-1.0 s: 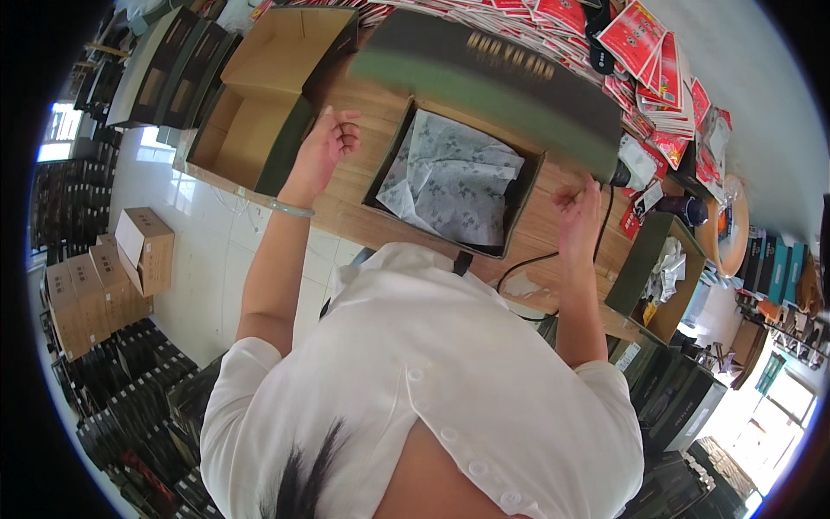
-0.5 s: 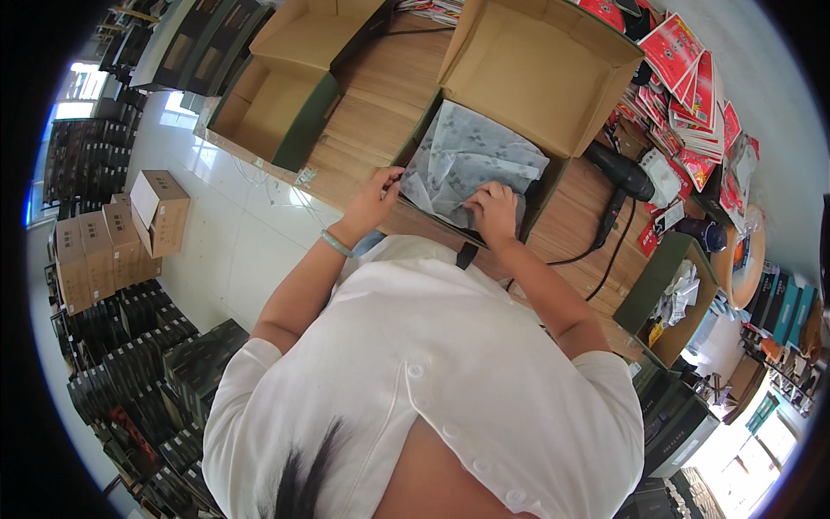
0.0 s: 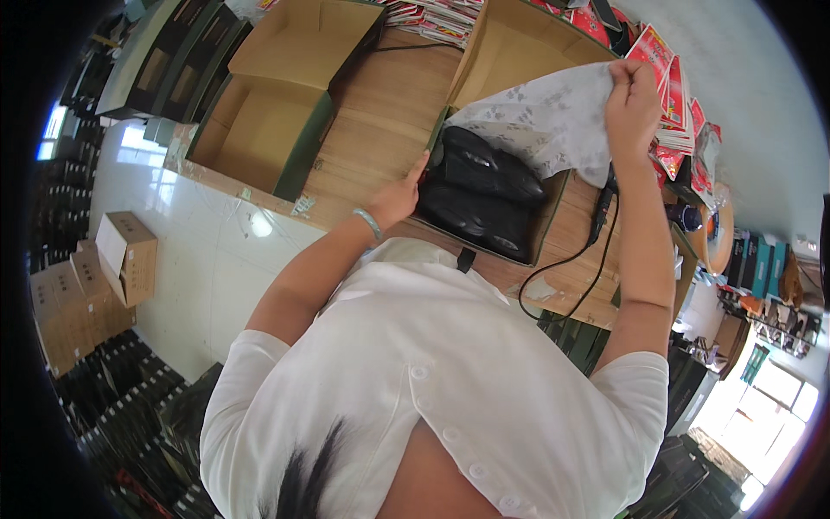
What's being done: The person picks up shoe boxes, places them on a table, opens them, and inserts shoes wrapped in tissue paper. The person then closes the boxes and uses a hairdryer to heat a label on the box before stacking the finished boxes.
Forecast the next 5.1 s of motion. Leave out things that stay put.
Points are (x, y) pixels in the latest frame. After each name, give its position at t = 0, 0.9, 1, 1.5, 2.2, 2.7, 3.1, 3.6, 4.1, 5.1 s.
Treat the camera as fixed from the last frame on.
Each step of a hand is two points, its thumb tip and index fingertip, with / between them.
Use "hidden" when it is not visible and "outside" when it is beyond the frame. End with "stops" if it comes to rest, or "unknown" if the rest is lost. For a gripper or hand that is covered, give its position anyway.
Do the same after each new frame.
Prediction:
white patterned tissue paper: (551, 119) (401, 16) (357, 35) (293, 103) (291, 99) (291, 101) (286, 96) (294, 96) (293, 99) (286, 97)
left hand: (417, 190)/(422, 154) (303, 67)/(315, 73) (256, 79)/(265, 86) (230, 127)/(234, 133) (277, 68)/(271, 71) (271, 56)/(271, 54) (286, 78)/(289, 67) (295, 37)/(294, 35) (294, 49)/(300, 34) (261, 92)/(275, 64)

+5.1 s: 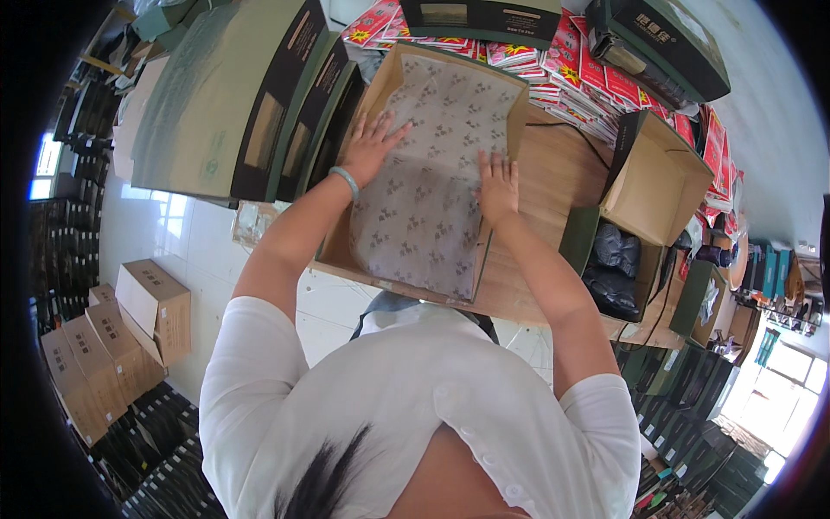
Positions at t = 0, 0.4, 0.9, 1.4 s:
left hand: (386, 159)/(410, 130) (395, 253)/(405, 211) (371, 264)/(389, 216) (390, 202)/(377, 173)
right hand: (484, 193)/(487, 153) (438, 247)/(447, 204) (449, 254)/(448, 210) (447, 226)/(464, 199)

